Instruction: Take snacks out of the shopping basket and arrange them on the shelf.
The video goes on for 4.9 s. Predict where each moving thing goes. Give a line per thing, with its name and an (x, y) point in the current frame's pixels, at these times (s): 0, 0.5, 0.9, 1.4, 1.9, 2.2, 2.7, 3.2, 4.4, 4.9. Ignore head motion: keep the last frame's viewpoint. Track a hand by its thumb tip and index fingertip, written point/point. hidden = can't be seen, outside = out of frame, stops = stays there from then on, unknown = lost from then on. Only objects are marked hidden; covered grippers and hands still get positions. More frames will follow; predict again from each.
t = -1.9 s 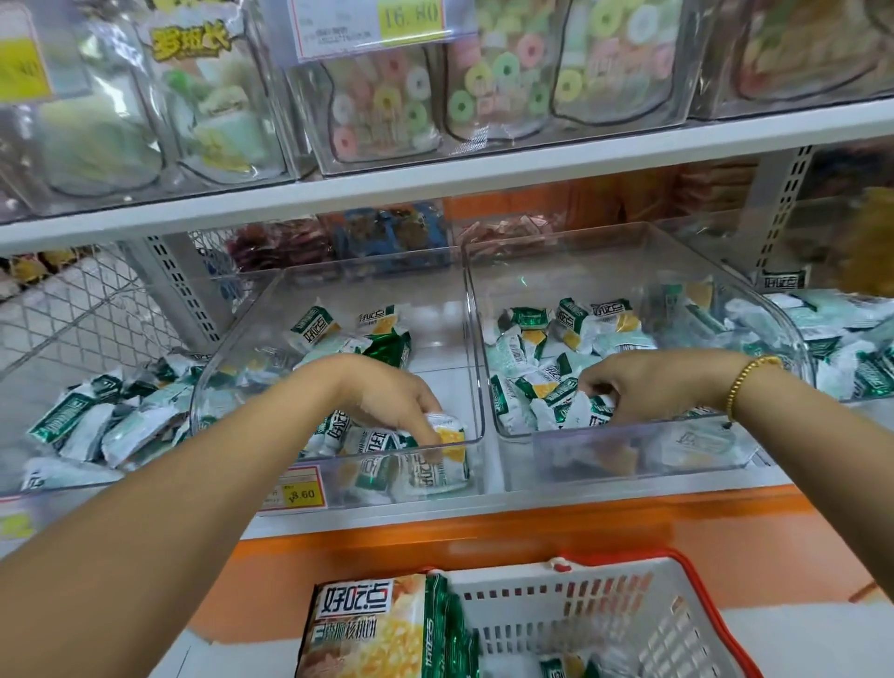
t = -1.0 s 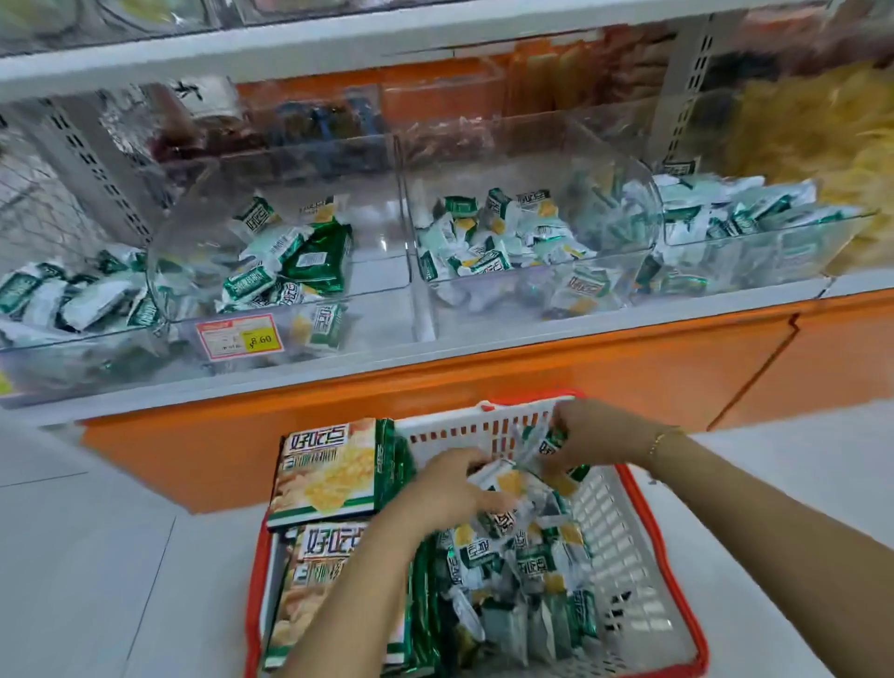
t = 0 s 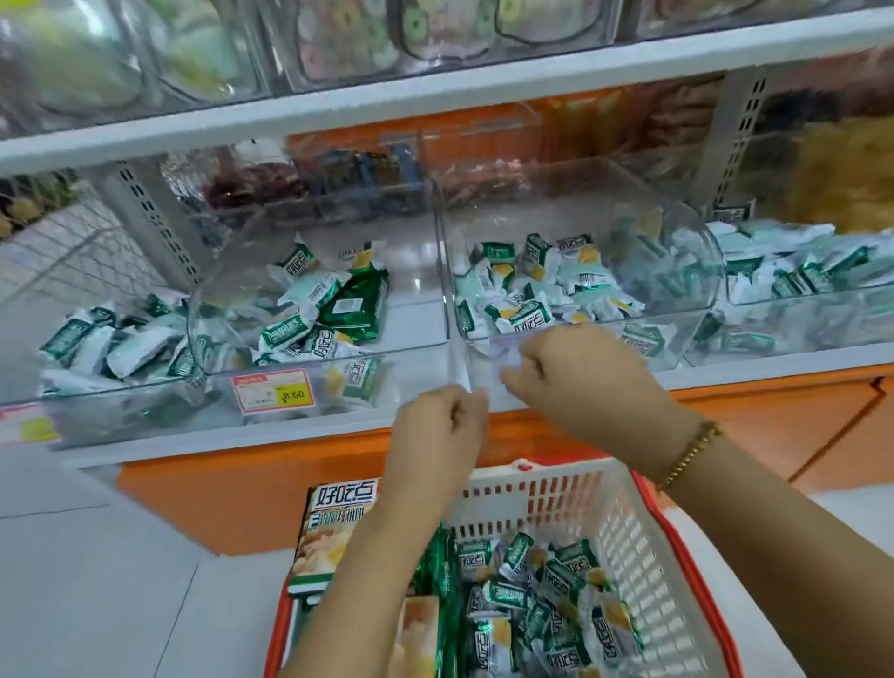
large green and yellow biscuit pack: (355, 305) (355, 305) (354, 280) (353, 254) (289, 311) (371, 430) (347, 495) (364, 493) stops
left hand: (480, 386)/(479, 434) (392, 329)/(359, 285) (372, 328)/(343, 268) (336, 203)/(314, 191) (169, 253)/(187, 288) (311, 508)/(325, 481) (328, 525)/(320, 532) (315, 555)/(313, 616) (522, 255)/(506, 258) (546, 325)/(495, 304)
right hand: (503, 364)/(548, 377) (515, 306)/(547, 321) (510, 300)/(539, 309) (500, 281)/(517, 300) (364, 374)/(357, 358) (370, 453)/(370, 417) (384, 508)/(400, 479) (426, 550)/(447, 589) (587, 275)/(600, 263) (595, 347)/(583, 299)

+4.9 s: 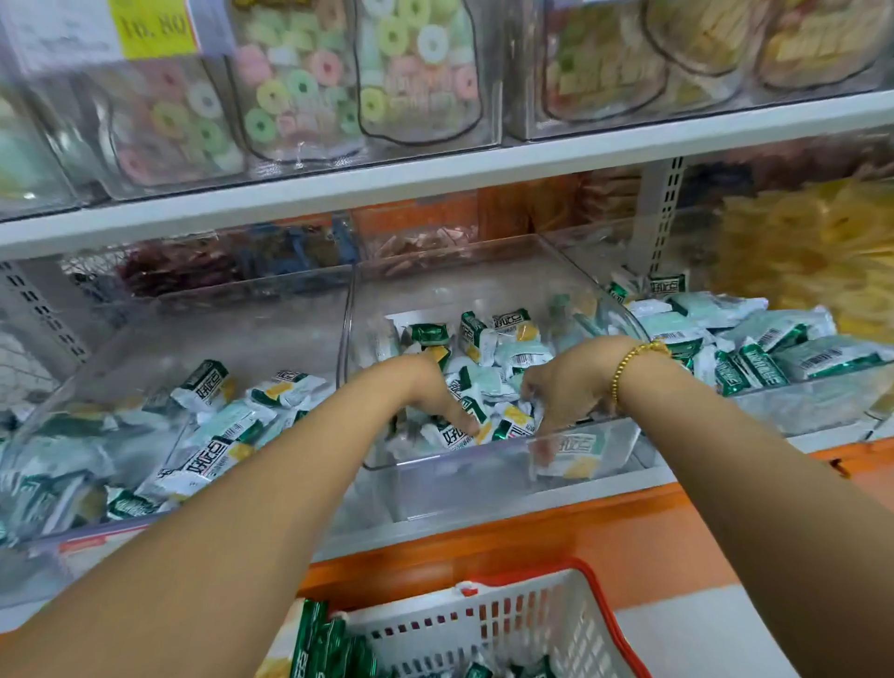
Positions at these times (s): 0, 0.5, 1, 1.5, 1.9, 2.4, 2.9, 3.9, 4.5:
handful of small green-white snack packets: (455, 426) (474, 417) (485, 417) (488, 411) (466, 369) outside outside hidden hidden
handful of small green-white snack packets: (517, 417) (530, 407) (544, 387) (544, 395) (568, 359) outside outside hidden hidden
left hand: (481, 430)/(428, 400) (495, 425)/(449, 407) (507, 425)/(476, 424) (489, 422)/(476, 416) (439, 352)/(444, 363) outside outside (495, 437)/(485, 348) (490, 405)/(487, 356)
right hand: (533, 461)/(522, 394) (535, 433)/(528, 391) (541, 426)/(532, 377) (529, 404)/(523, 371) (550, 323)/(555, 318) outside outside (543, 448)/(503, 364) (553, 445)/(505, 413)

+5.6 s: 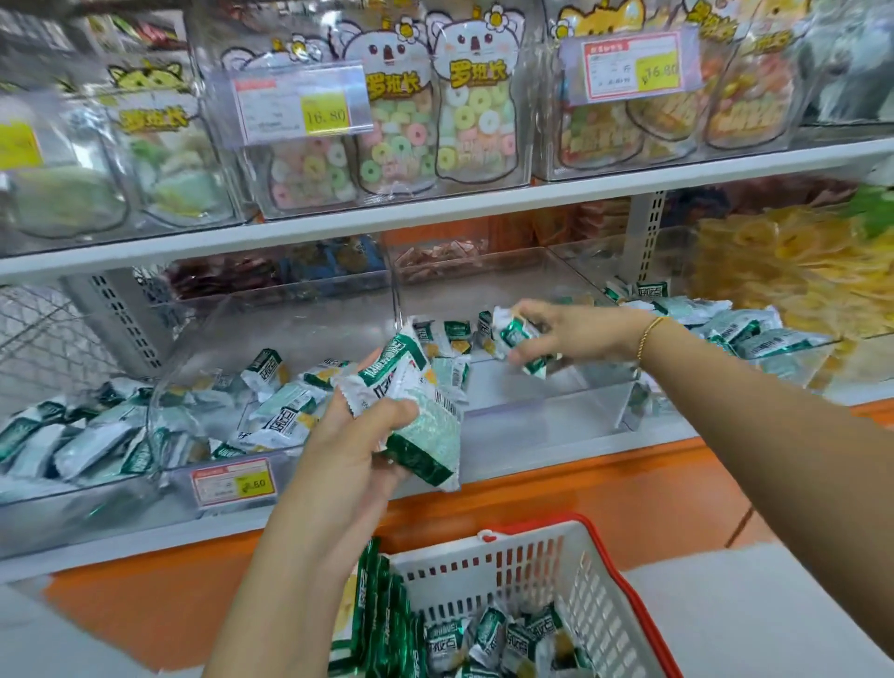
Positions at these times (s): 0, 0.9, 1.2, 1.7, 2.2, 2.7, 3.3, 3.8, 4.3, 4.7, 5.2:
handful of small green-white snack packets: (409, 410) outside hidden hidden hidden hidden hidden hidden hidden hidden hidden
handful of small green-white snack packets: (518, 340) outside hidden hidden hidden hidden hidden hidden hidden hidden hidden
handful of small green-white snack packets: (447, 375) (447, 375) (447, 375) (432, 323) (472, 357) (473, 366) (479, 373) (488, 329) outside hidden hidden
handful of small green-white snack packets: hidden (532, 359) (532, 359) (514, 340) (521, 349) (521, 359) (525, 375) (570, 316) outside hidden hidden
left hand: (426, 412)/(408, 366) outside (514, 456)/(512, 489) (480, 353)/(431, 314) (438, 322)/(435, 311) (474, 367)/(456, 371) (502, 394)/(456, 376) (513, 354)/(465, 304) outside/(493, 669) (496, 631)/(492, 615) (301, 423)/(267, 434)
right hand: (504, 362)/(496, 331) outside (528, 490)/(577, 492) (513, 352)/(527, 335) (492, 320)/(506, 317) (509, 352)/(530, 345) (528, 392)/(529, 348) (557, 356)/(585, 289) outside/(562, 645) (520, 623)/(530, 630) (430, 374)/(455, 388)

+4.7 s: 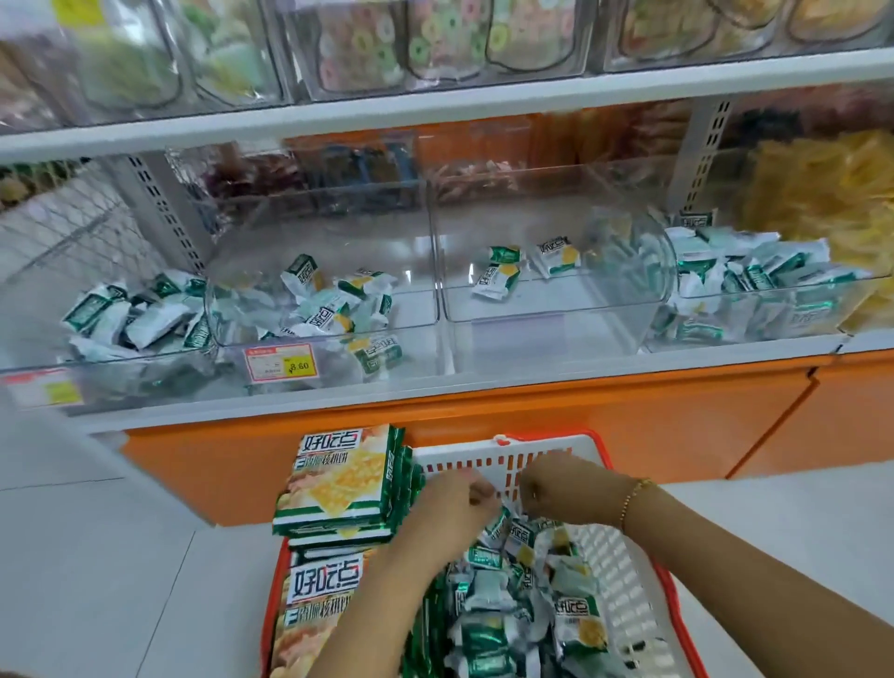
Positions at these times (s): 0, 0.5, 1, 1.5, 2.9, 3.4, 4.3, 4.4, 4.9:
handful of small green-white snack packets: (328, 313) (328, 313) (339, 292) (386, 314) (505, 563) hidden hidden hidden hidden
pair of small green-white snack packets: (499, 273) (499, 273) (492, 274) (477, 290) (553, 571) hidden hidden hidden hidden
small green-white snack packet: (555, 257) (555, 257) (555, 257) (555, 257) (555, 257) (555, 257) (562, 259) (559, 264) (564, 209)
handful of small green-white snack packets: hidden hidden hidden hidden hidden (706, 239) (658, 246) (656, 247) (730, 154)
left hand: (501, 497)/(498, 488) (335, 315)/(304, 323) (358, 280)/(332, 295) (405, 305)/(372, 299) (528, 595)/(468, 515) (561, 367)/(541, 403) (567, 273)/(558, 253) (561, 276)/(549, 260) (583, 220)/(576, 190)
right hand: (522, 496)/(530, 503) (459, 276)/(481, 292) (474, 280)/(491, 225) (475, 313)/(454, 262) (578, 613)/(539, 551) (561, 394)/(590, 412) (659, 282)/(631, 228) (664, 282)/(632, 231) (707, 188)/(707, 137)

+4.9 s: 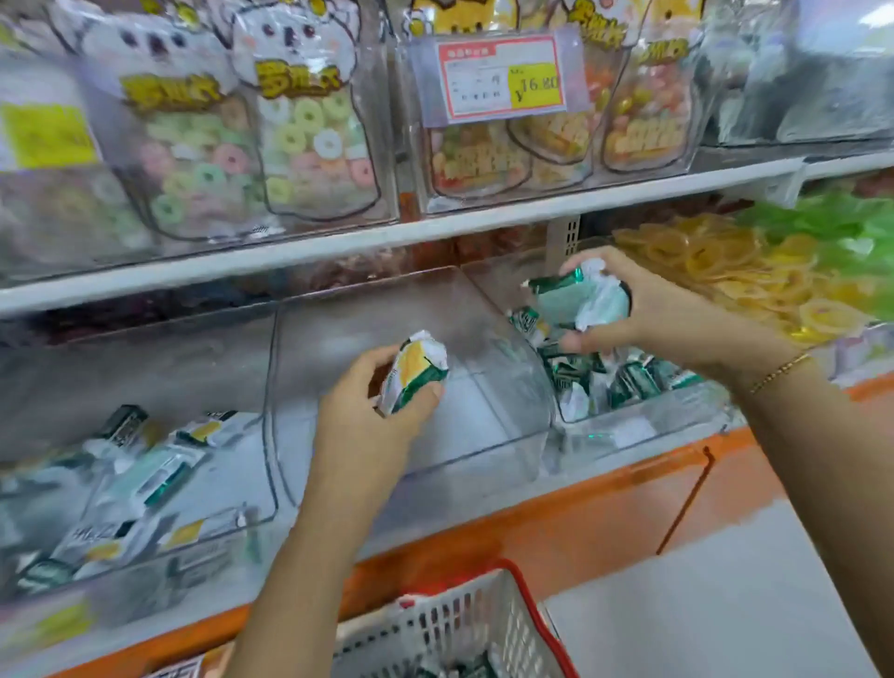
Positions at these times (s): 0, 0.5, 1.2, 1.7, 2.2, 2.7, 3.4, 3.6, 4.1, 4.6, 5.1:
small green-white snack packet: (412, 372) outside hidden hidden hidden hidden hidden hidden hidden hidden hidden
handful of small green-white snack packets: (580, 299) outside hidden hidden hidden hidden hidden hidden hidden hidden hidden
handful of small green-white snack packets: hidden hidden hidden (89, 561) (89, 561) (105, 557) (125, 535) (138, 515) outside hidden hidden
handful of small green-white snack packets: hidden hidden hidden (150, 476) (167, 483) (182, 474) (131, 426) (93, 484) outside hidden hidden
left hand: (438, 380)/(423, 347) outside (175, 494)/(179, 523) (137, 440)/(137, 405) (66, 500)/(81, 479) (139, 551)/(111, 541) (97, 580)/(94, 550) (103, 563)/(123, 490) outside outside (47, 544)/(75, 480)
right hand: (562, 342)/(554, 276) outside (300, 524)/(309, 538) (178, 485)/(146, 425) (182, 503)/(146, 453) (186, 502)/(198, 454) (154, 451)/(143, 378) (110, 526)/(95, 423) outside/(421, 669) outside (85, 532)/(99, 510)

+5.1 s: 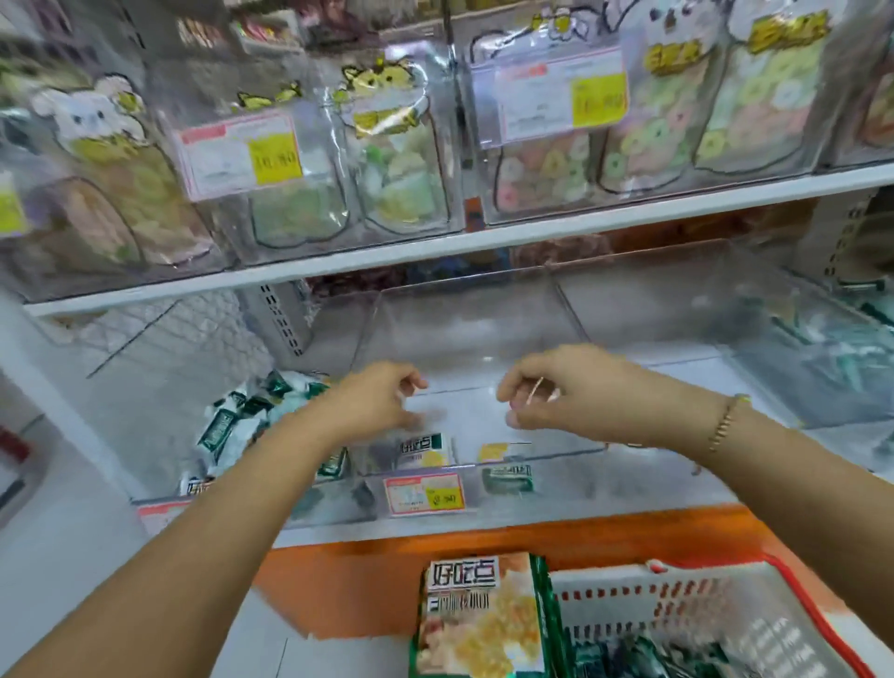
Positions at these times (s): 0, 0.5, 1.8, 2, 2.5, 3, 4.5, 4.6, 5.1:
handful of small green-white snack packets: hidden hidden hidden hidden (219, 448) (235, 446) (281, 434) (268, 423) (482, 534)
handful of small green-white snack packets: hidden hidden hidden hidden (273, 443) (281, 445) (311, 390) (323, 383) (687, 556)
left hand: (427, 426)/(429, 386) (424, 472)/(417, 458) (657, 638)/(625, 644) (504, 480)/(457, 529) (241, 476)/(224, 416) (253, 485)/(254, 407) (291, 446)/(267, 411) (275, 439)/(259, 412) (494, 570)/(519, 495)
right hand: (500, 416)/(494, 404) (495, 470)/(514, 449) outside (616, 554)/(665, 613) (316, 469)/(238, 420) (352, 472)/(247, 437) (294, 440)/(290, 360) (304, 436)/(312, 360) (658, 605)/(650, 512)

